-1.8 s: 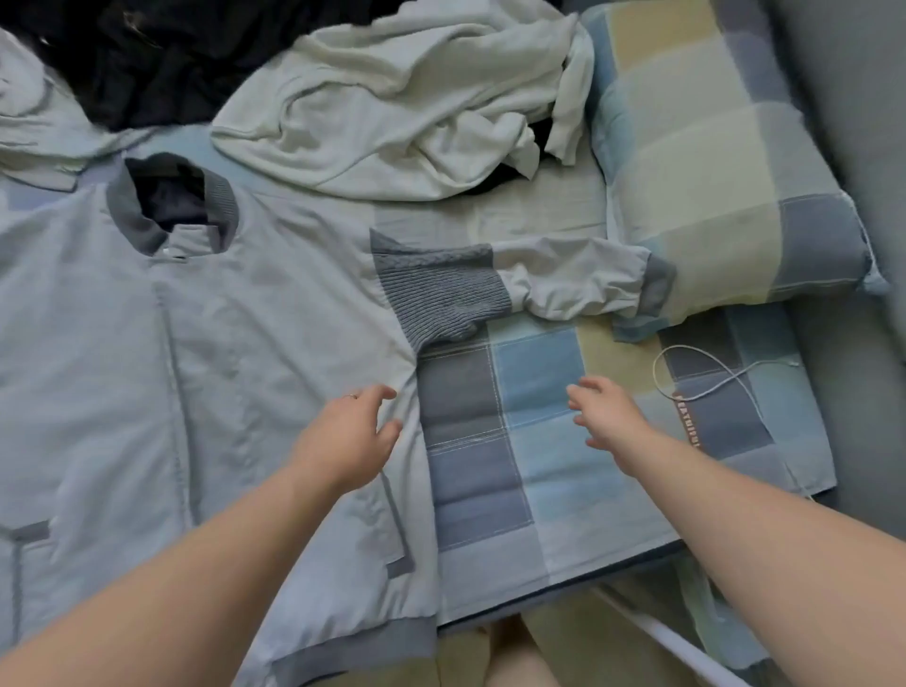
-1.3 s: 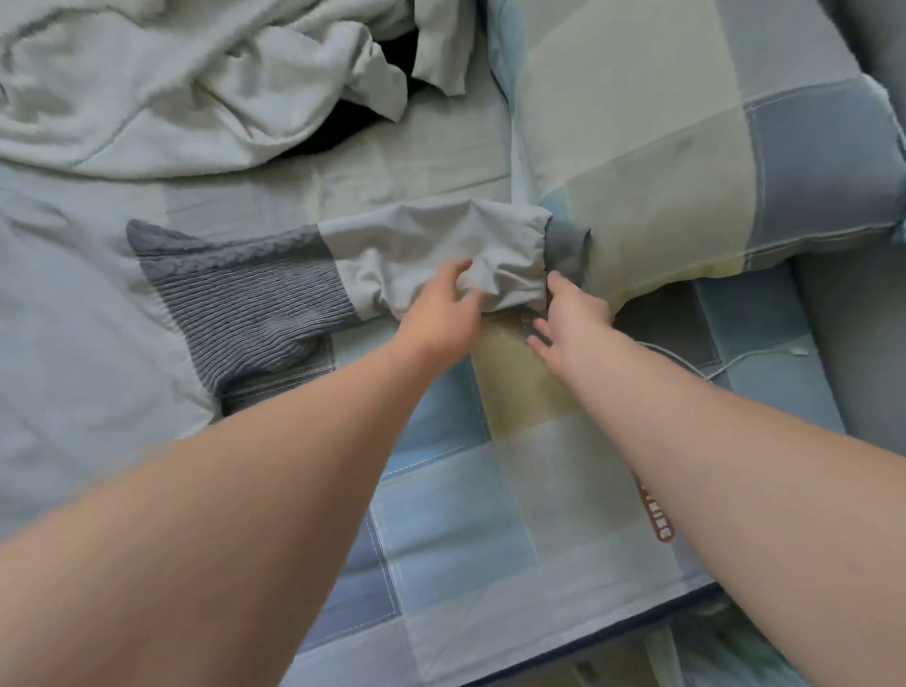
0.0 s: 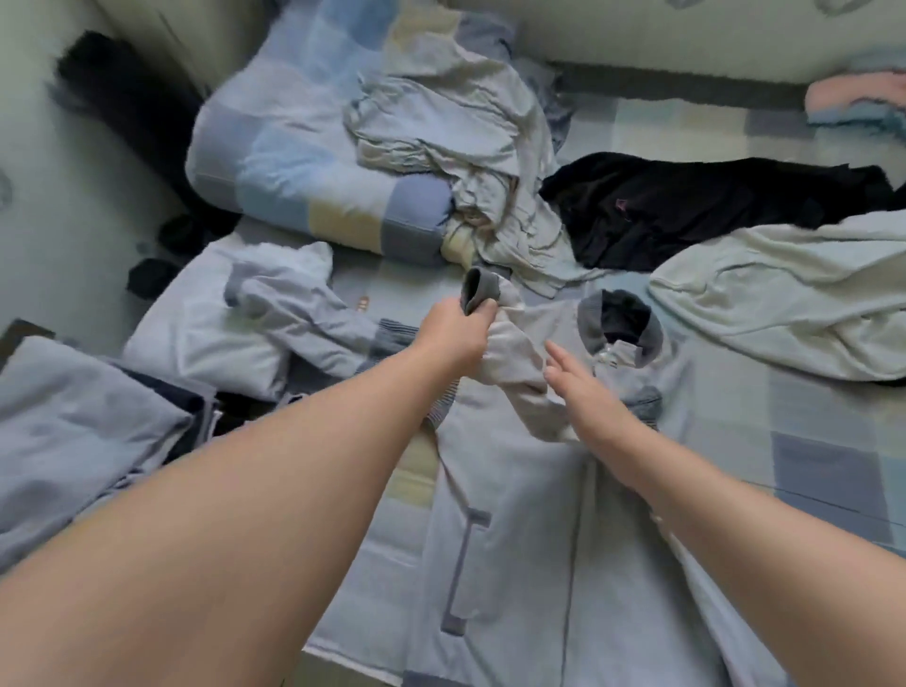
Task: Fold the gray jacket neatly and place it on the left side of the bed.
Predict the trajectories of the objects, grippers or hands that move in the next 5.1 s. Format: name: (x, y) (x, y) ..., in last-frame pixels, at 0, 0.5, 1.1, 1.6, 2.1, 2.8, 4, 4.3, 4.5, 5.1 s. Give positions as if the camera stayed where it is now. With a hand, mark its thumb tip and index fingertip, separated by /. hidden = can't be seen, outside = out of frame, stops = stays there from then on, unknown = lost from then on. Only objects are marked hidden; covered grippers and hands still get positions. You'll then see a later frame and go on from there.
gray jacket: (552, 482) (490, 347) (428, 340) (484, 478) (514, 425) (538, 437) (524, 458) stops
left hand: (491, 298)/(489, 312) (257, 230)/(265, 237) (252, 270)/(237, 239) (374, 366)/(374, 350) (483, 323)/(469, 329) (536, 348)/(537, 322) (533, 341)/(536, 317) (531, 342)/(535, 319) (518, 434)/(524, 410) (461, 555)/(470, 517)
right hand: (546, 369)/(543, 343) (292, 303)/(305, 279) (276, 321)/(285, 308) (472, 411)/(493, 383) (520, 316)/(514, 289) (594, 306)/(587, 301) (554, 351)/(570, 323) (555, 348)/(573, 315) (538, 441)/(558, 407) (502, 566)/(517, 531)

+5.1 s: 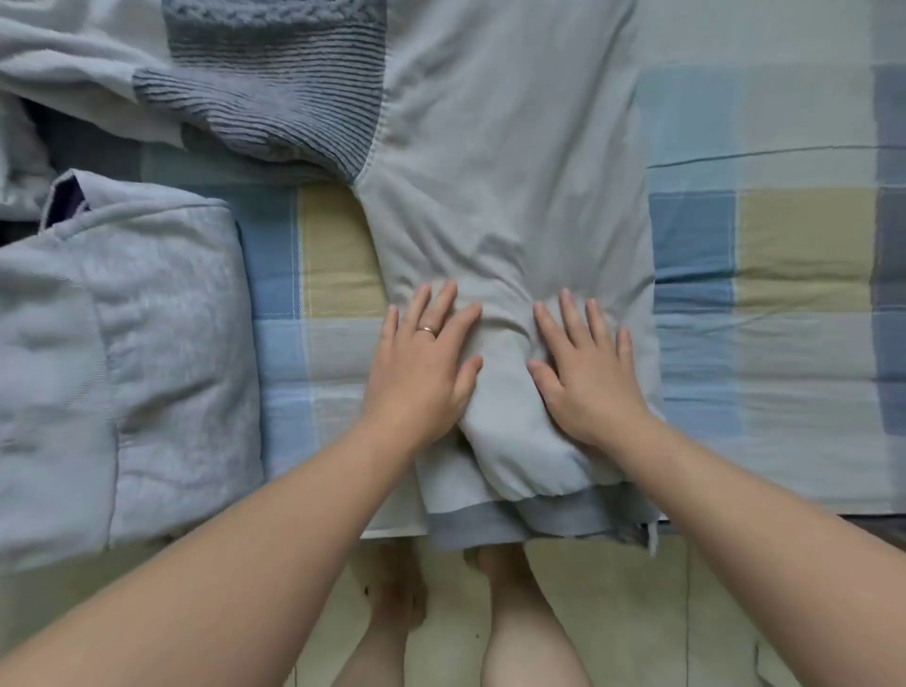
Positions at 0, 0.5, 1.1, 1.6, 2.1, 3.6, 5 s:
gray jacket: (510, 212) (518, 230) (521, 245) (513, 241) (513, 225) (490, 246) (400, 19)
left hand: (474, 359)/(470, 307) (478, 472)/(497, 469) (537, 511)/(516, 459) (433, 521)/(445, 530) (449, 487)/(444, 498) (552, 559)/(538, 484) outside
right hand: (533, 356)/(539, 307) (529, 525)/(547, 478) (592, 445)/(605, 467) (538, 497)/(555, 513) (544, 503)/(558, 517) (644, 526)/(612, 463) outside

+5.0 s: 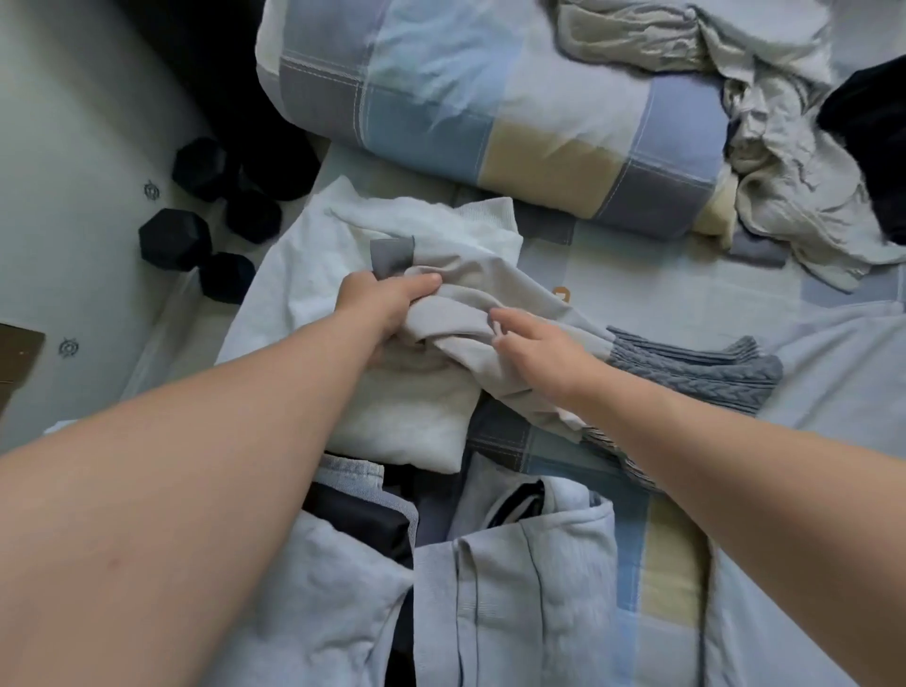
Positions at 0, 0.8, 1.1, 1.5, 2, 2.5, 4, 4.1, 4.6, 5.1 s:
gray jacket: (793, 411) outside outside outside outside outside outside (882, 589) (791, 564) (818, 590)
left hand: (444, 277)/(406, 283) outside outside outside outside (596, 93)/(575, 128) outside/(893, 447) (825, 453)/(762, 430) (808, 469)/(798, 420) (862, 523)/(840, 457)
right hand: (499, 337)/(484, 312) outside outside outside outside (669, 30)/(503, 166) outside outside (830, 494)/(834, 440) (878, 539)/(877, 478)

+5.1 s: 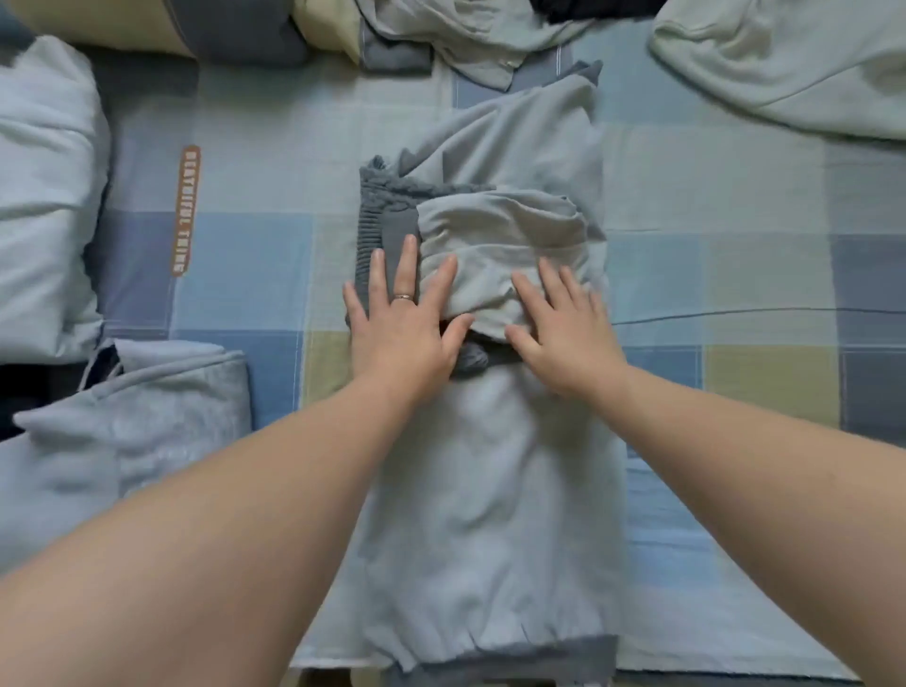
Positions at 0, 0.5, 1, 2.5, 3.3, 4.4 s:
gray jacket: (488, 390) (488, 390) (483, 437) (507, 495) (499, 400) (528, 284)
left hand: (468, 310)/(450, 251) (407, 567)/(328, 521) (427, 644)/(400, 653) (375, 365)/(370, 374) (478, 355)/(457, 305) (397, 194)/(382, 218)
right hand: (509, 325)/(518, 269) (580, 575)/(609, 535) (556, 637)/(566, 627) (716, 341)/(715, 347) (528, 350)/(550, 299) (656, 196)/(649, 206)

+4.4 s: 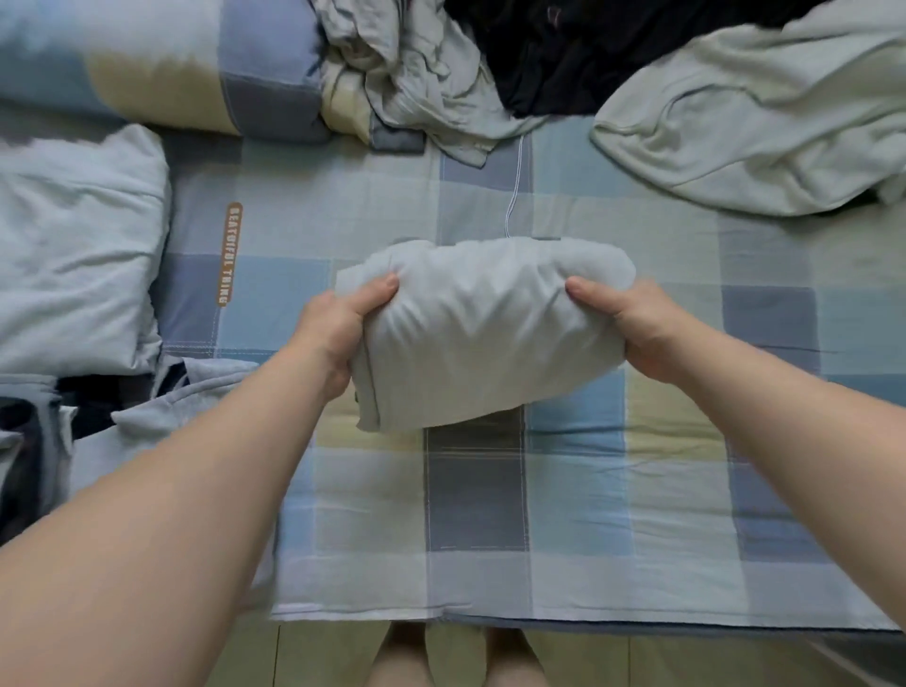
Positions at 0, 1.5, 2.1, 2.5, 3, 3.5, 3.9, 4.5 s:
gray jacket: (488, 333) (474, 434) (467, 435) (470, 432) (292, 420) (203, 484) (203, 442) (203, 442)
left hand: (402, 280)/(389, 288) (462, 413)/(456, 373) (423, 418)/(362, 383) (400, 414)/(376, 420) (118, 498)/(117, 513) (85, 614)/(107, 627) (87, 638)/outside (168, 531)/(124, 511)
right hand: (563, 286)/(565, 286) (501, 411)/(510, 371) (523, 449)/(562, 411) (522, 427)/(543, 408) (250, 393)/(299, 350) (113, 438)/(148, 405) (136, 486)/(103, 417) (147, 494)/(125, 450)

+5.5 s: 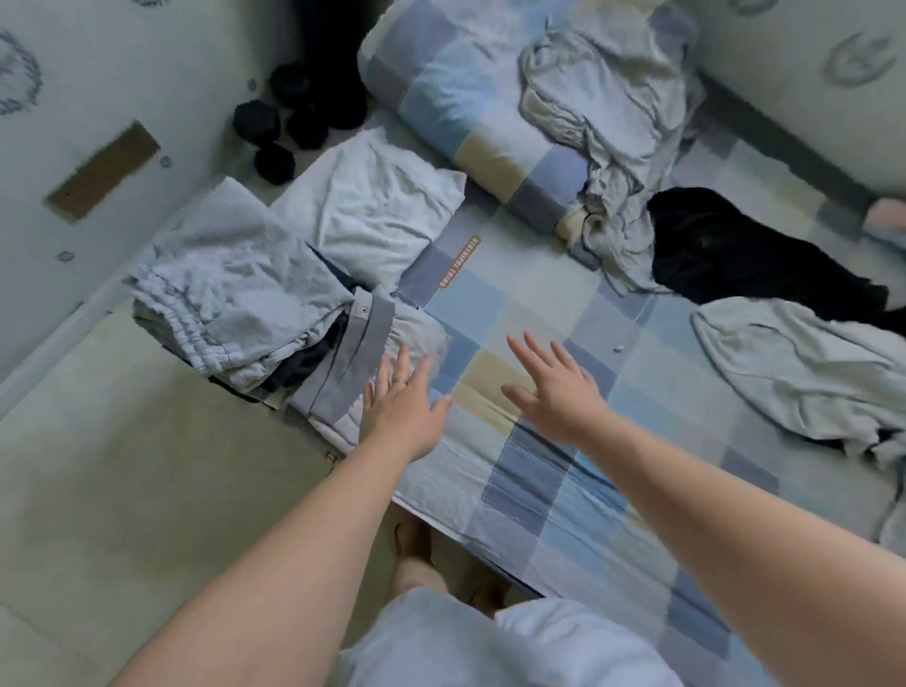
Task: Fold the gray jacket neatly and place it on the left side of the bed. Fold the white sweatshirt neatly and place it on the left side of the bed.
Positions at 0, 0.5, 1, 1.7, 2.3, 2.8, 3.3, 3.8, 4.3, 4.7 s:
white sweatshirt: (807, 371) (807, 371) (807, 371) (807, 371) (807, 371) (813, 365) outside outside outside outside
left hand: (444, 390)/(426, 349) (784, 386)/(772, 314) outside outside (770, 414)/(799, 391) (801, 389)/(803, 390) outside outside unknown
right hand: (503, 380)/(510, 332) (844, 467)/(893, 415) outside outside (822, 430)/(845, 417) (829, 432)/(829, 421) outside outside outside outside

